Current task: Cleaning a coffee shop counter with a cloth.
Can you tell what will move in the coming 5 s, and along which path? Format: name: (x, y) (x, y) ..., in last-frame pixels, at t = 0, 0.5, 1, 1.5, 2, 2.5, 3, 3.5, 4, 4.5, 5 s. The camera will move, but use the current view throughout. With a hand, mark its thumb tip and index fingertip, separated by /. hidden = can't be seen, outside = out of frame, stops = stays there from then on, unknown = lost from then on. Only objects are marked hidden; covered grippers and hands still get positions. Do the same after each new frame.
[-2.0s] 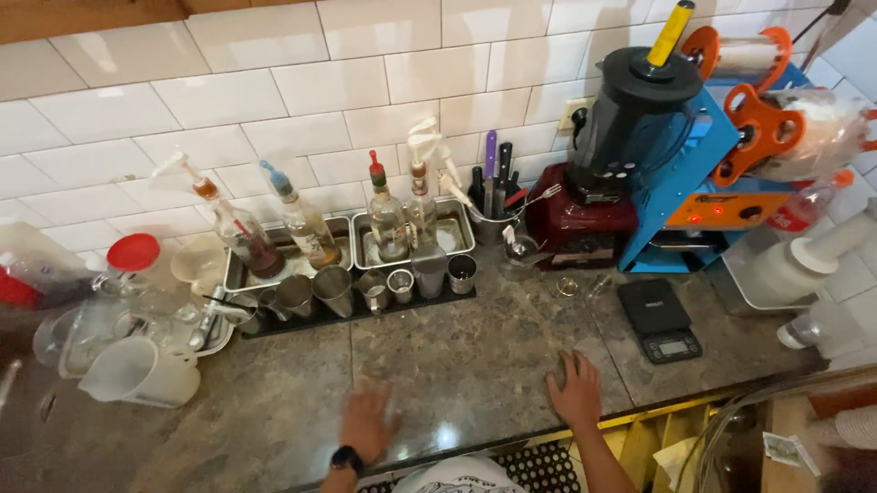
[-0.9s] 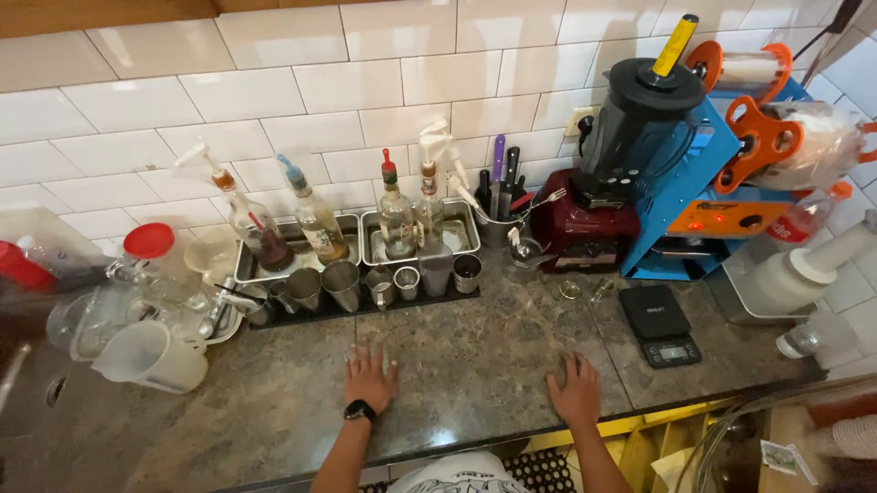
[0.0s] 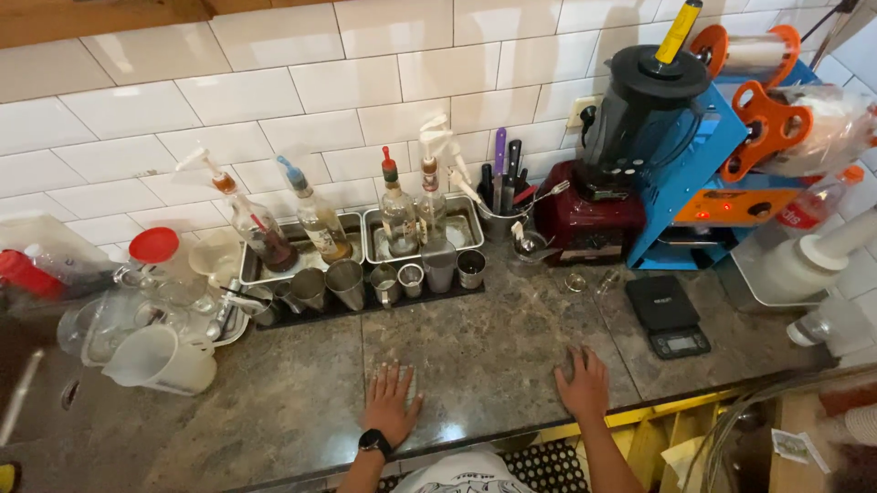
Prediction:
small grey-green cloth: (392, 382) (378, 355) (378, 399) (425, 399) (371, 362) (356, 362) (403, 398) (406, 389) (366, 354) (364, 381) (409, 389)
left hand: (421, 395)/(408, 365) (402, 354)/(382, 337) (408, 400)/(392, 372) (455, 421)/(447, 388) (400, 363)/(377, 341) (381, 368)/(364, 342) (429, 418)/(426, 382) (439, 399)/(429, 367) (392, 355)/(369, 336) (392, 392)/(375, 363) (435, 414)/(429, 378)

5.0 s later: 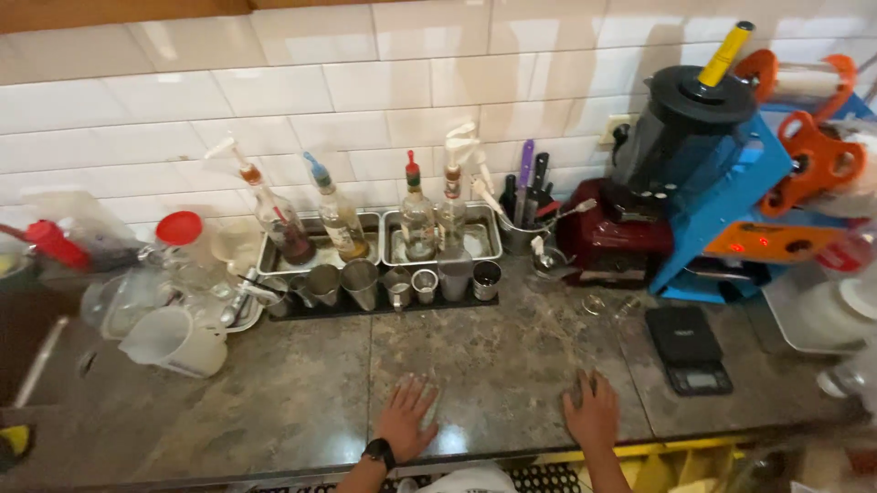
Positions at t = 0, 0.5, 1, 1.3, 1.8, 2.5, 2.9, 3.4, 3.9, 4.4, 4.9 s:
small grey-green cloth: (412, 396) (448, 380) (409, 342) (415, 347) (471, 382) (523, 393) (399, 355) (498, 390) (543, 370) (559, 386) (487, 421)
left hand: (437, 424)/(435, 387) (477, 400)/(469, 365) (432, 351)/(413, 329) (442, 356)/(423, 333) (489, 417)/(490, 379) (533, 431)/(537, 392) (426, 368)/(407, 339) (472, 384)/(465, 363) (372, 376)/(356, 353) (368, 378)/(350, 351) (365, 381)/(346, 351)
right hand: (564, 393)/(581, 372) (562, 392)/(578, 370) (566, 391)/(581, 368) (566, 389)/(580, 368) (566, 392)/(584, 369) (565, 393)/(583, 369) (565, 392)/(583, 371) (482, 412)/(493, 377) (522, 379)/(542, 352) (537, 392)/(564, 363) (454, 430)/(476, 401)

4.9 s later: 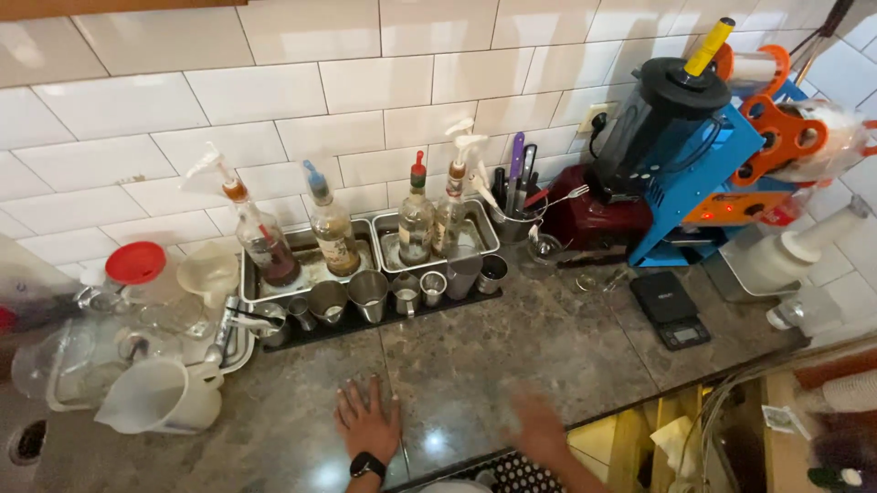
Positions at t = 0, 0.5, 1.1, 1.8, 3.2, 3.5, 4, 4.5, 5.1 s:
small grey-green cloth: (528, 411) (445, 412) (449, 396) (489, 374) (555, 371) (610, 364) (563, 377) (520, 388) (496, 350)
right hand: (500, 428)/(510, 395) (423, 433)/(431, 389) (425, 419)/(436, 377) (474, 391)/(486, 346) (531, 384)/(553, 343) (587, 370)/(618, 342) (546, 391)/(560, 361) (506, 418)/(505, 373) (486, 368)/(477, 337)

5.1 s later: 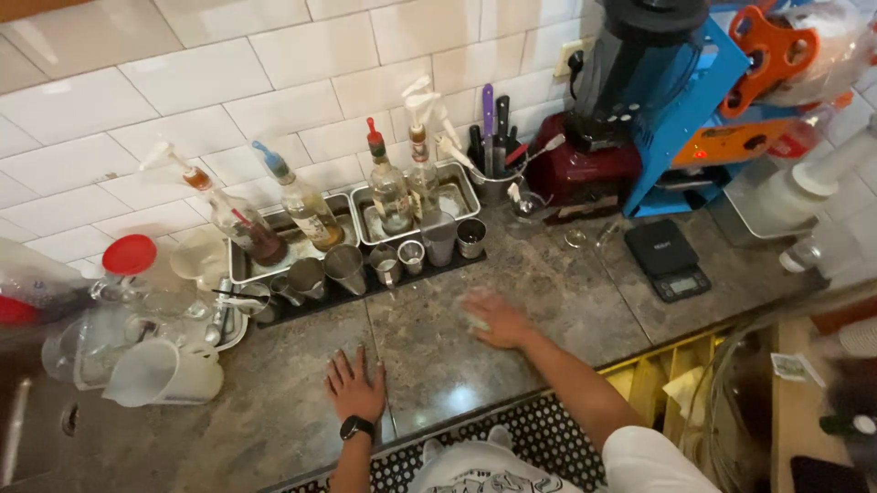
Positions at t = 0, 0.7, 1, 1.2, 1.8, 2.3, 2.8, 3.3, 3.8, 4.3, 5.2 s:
small grey-green cloth: (481, 312) (588, 326) (514, 356) (539, 366) (546, 361) (497, 358) (515, 333) (539, 336) (454, 391) (404, 384) (496, 363)
right hand: (471, 331)/(462, 301) (578, 339)/(596, 309) (497, 371)/(507, 332) (523, 383)/(528, 346) (537, 385)/(531, 344) (488, 382)/(487, 343) (497, 348)/(506, 305) (518, 342)/(548, 315) (441, 417)/(434, 380) (390, 409)/(394, 368) (478, 394)/(482, 346)

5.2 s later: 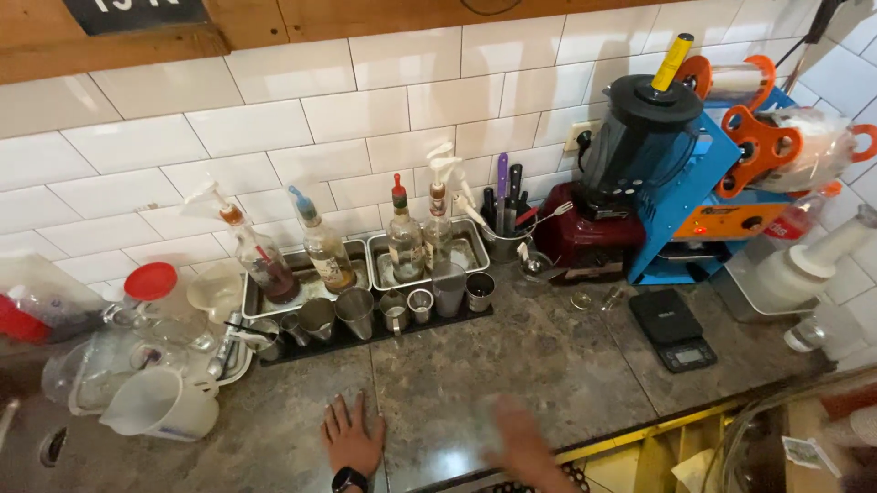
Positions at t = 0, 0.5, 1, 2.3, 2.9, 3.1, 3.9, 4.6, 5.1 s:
small grey-green cloth: (499, 420) (510, 409) (569, 374) (544, 361) (547, 364) (506, 393) (495, 415) (476, 417) (525, 381)
right hand: (480, 453)/(485, 403) (493, 429)/(505, 385) (549, 380)/(573, 355) (523, 363)/(552, 337) (524, 367)/(554, 345) (487, 403)/(507, 368) (476, 445)/(485, 400) (459, 443)/(465, 398) (505, 388)/(520, 357)

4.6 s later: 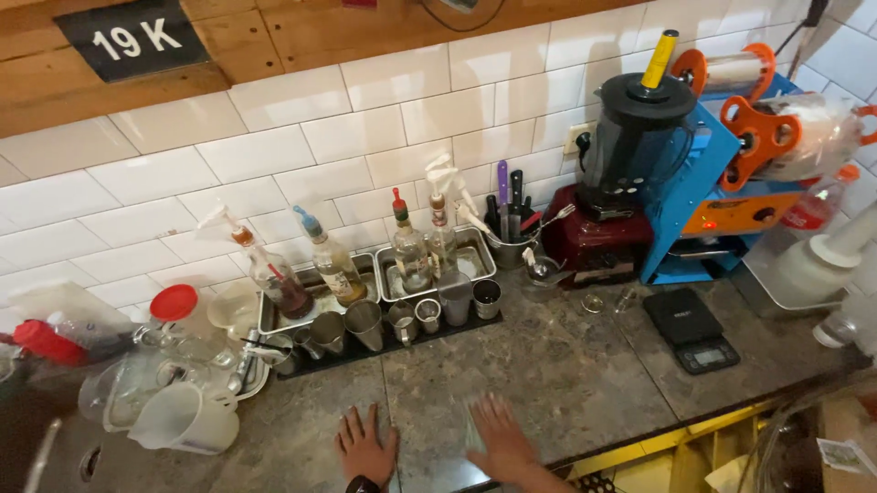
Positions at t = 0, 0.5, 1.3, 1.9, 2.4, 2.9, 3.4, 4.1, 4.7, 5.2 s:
small grey-green cloth: (484, 423) (534, 387) (461, 412) (536, 357) (531, 412) (519, 423) (515, 391) (500, 404) (505, 384) (423, 414)
left hand: (396, 427)/(372, 404) (398, 430)/(373, 405) (398, 426)/(373, 402) (391, 426)/(370, 403) (391, 422)/(371, 399) (397, 426)/(374, 404) (395, 424)/(372, 402) (394, 427)/(371, 402) (391, 425)/(368, 401) (455, 429)/(442, 399)
right hand: (466, 449)/(474, 404) (513, 395)/(529, 363) (446, 434)/(450, 390) (518, 366)/(540, 337) (511, 428)/(514, 385) (503, 454)/(506, 409) (502, 406)/(509, 367) (484, 415)/(497, 380) (485, 396)/(502, 366) (527, 394)/(545, 372)

